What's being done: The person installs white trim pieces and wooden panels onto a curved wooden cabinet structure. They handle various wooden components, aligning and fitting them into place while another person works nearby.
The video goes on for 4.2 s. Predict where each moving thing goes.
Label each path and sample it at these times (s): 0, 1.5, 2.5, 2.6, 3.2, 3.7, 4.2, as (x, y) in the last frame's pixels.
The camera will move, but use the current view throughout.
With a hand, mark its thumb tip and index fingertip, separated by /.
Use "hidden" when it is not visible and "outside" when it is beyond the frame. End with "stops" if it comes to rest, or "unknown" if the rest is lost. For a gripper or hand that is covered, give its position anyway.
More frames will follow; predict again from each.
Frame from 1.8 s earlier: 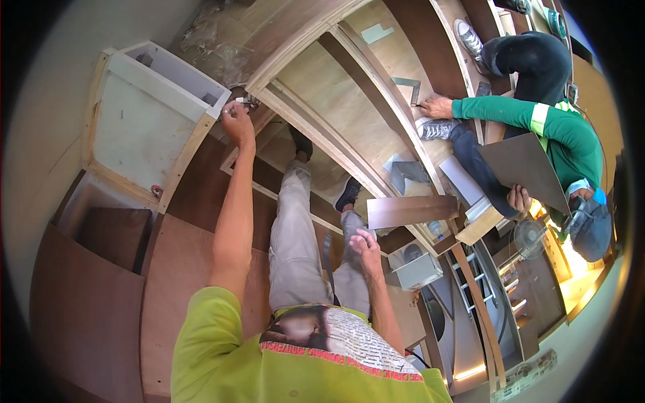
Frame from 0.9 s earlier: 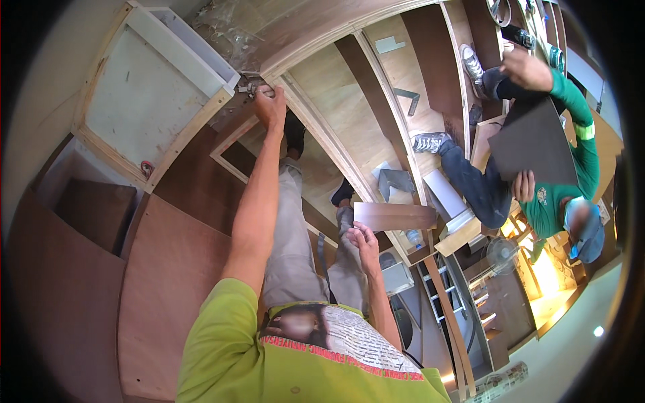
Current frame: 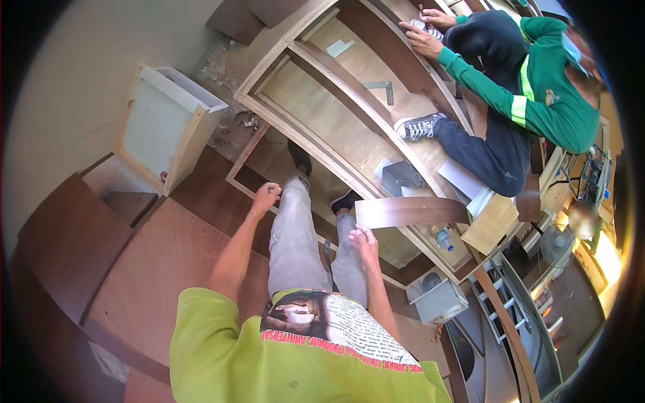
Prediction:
left hand: (279, 189)/(279, 187) (335, 217)/(334, 207) (321, 221)/(320, 213) (323, 222)/(323, 215) (365, 227)/(363, 218) (340, 237)/(338, 228) (338, 225)/(337, 218)
right hand: (359, 232)/(357, 226) (392, 266)/(393, 259) outside outside outside outside (438, 250)/(435, 243)

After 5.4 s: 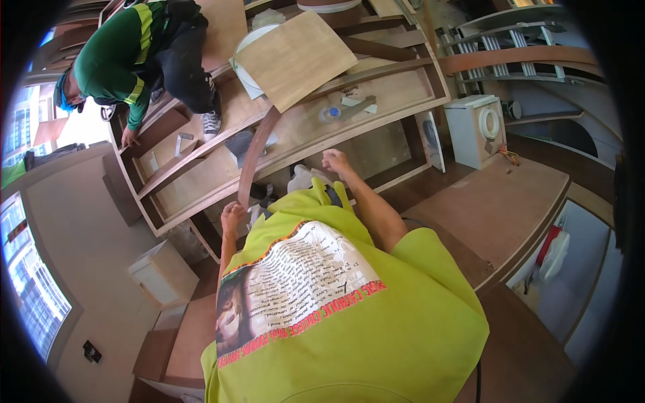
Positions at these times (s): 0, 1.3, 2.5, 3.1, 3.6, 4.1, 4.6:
right hand: (324, 154)/(323, 154) (308, 151)/(307, 150) (300, 148)/(299, 148) (295, 147)/(294, 149) stops

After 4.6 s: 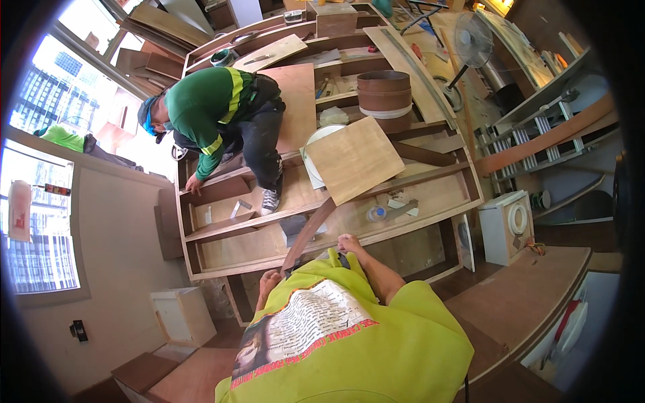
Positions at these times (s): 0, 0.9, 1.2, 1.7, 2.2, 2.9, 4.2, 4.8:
left hand: (277, 274)/(276, 271) (280, 274)/(277, 271) (280, 273)/(278, 271) (278, 261)/(278, 258) (282, 273)/(282, 270) (276, 273)/(276, 270) (258, 301)/(258, 297) (255, 303)/(255, 300)
right hand: (339, 239)/(337, 238) (340, 240)/(338, 239) (341, 239)/(339, 241) (345, 224)/(343, 228) (349, 232)/(347, 234) (337, 234)/(337, 235) (301, 247)/(300, 246) (305, 255)/(305, 254)

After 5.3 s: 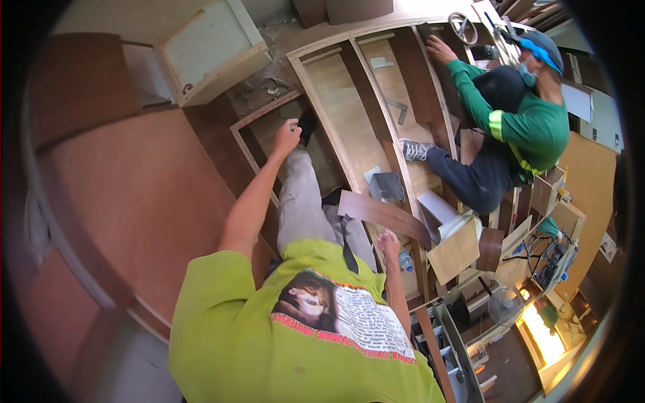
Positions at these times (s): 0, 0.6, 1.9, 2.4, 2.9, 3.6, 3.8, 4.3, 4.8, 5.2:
left hand: (298, 130)/(295, 122) (296, 79)/(294, 64) (302, 79)/(295, 63) (301, 78)/(295, 63) (300, 79)/(294, 65) (299, 78)/(293, 68) (298, 79)/(292, 69) (293, 67)/(289, 73) (295, 66)/(285, 69) (288, 69)/(285, 73)
right hand: (385, 235)/(384, 231) (343, 180)/(342, 181) (331, 137)/(330, 140) (330, 135)/(329, 138) (323, 143)/(320, 145) (316, 146)/(313, 146) (317, 147)/(314, 147) (331, 166)/(330, 165) (322, 144)/(321, 143) (326, 142)/(325, 141)

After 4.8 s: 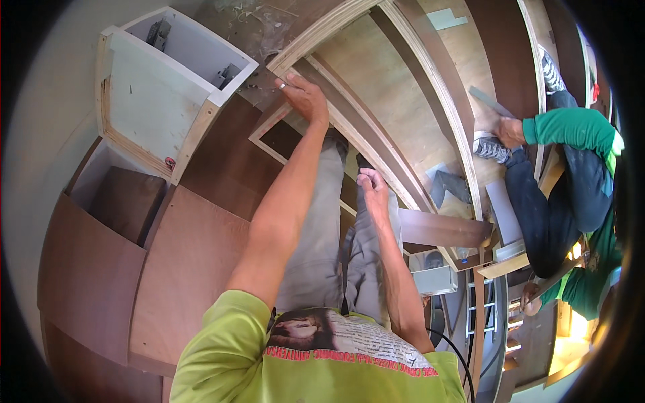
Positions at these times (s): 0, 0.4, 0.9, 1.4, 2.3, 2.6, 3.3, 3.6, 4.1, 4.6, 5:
white rectangular laminate piece: (436, 174) (436, 174) (436, 174) (436, 174) (430, 179) (430, 182) (406, 134) (349, 115) (335, 103) stops
left hand: (290, 75)/(278, 77) (283, 76)/(282, 76) (278, 75)/(273, 75) (276, 74)/(269, 77) (287, 77)/(279, 76) (290, 76)/(281, 76) (295, 73)/(281, 73) (283, 83)/(290, 75) (312, 85)/(296, 73) (308, 77)/(294, 73) (306, 79)/(295, 72)
right hand: (365, 178)/(363, 172) (369, 172)/(368, 168) (380, 176)/(380, 172) (420, 171)/(431, 165) (435, 178)/(442, 170) (435, 179)/(442, 169) (419, 100)/(421, 91) (347, 73)/(351, 66) (325, 59)/(331, 54) (322, 58)/(329, 50) (317, 76)/(324, 63)

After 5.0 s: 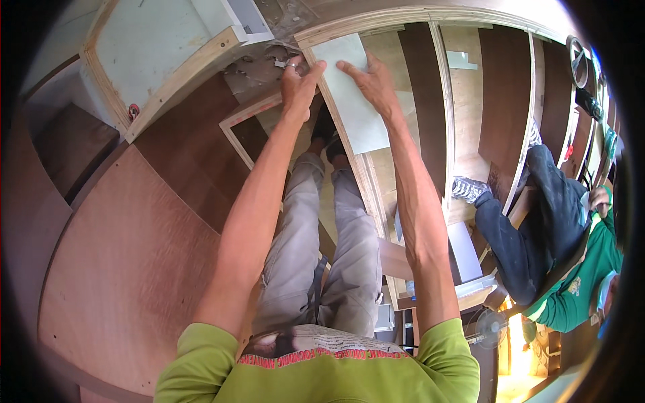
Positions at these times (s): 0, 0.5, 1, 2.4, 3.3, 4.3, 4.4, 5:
white rectangular laminate piece: (352, 93) (351, 92) (349, 92) (344, 91) (398, 151) (335, 95) stops
left hand: (325, 65)/(311, 58) (328, 70)/(310, 58) (329, 71)/(313, 59) (338, 91)/(313, 69) (310, 86)/(305, 79) (303, 63)/(295, 57) stops
right hand: (342, 63)/(348, 56) (343, 63)/(348, 56) (356, 124)/(363, 113) (352, 124)/(362, 107) (392, 179)/(397, 166) (349, 121)/(361, 106) (351, 120)/(368, 103) (351, 111)/(366, 97)

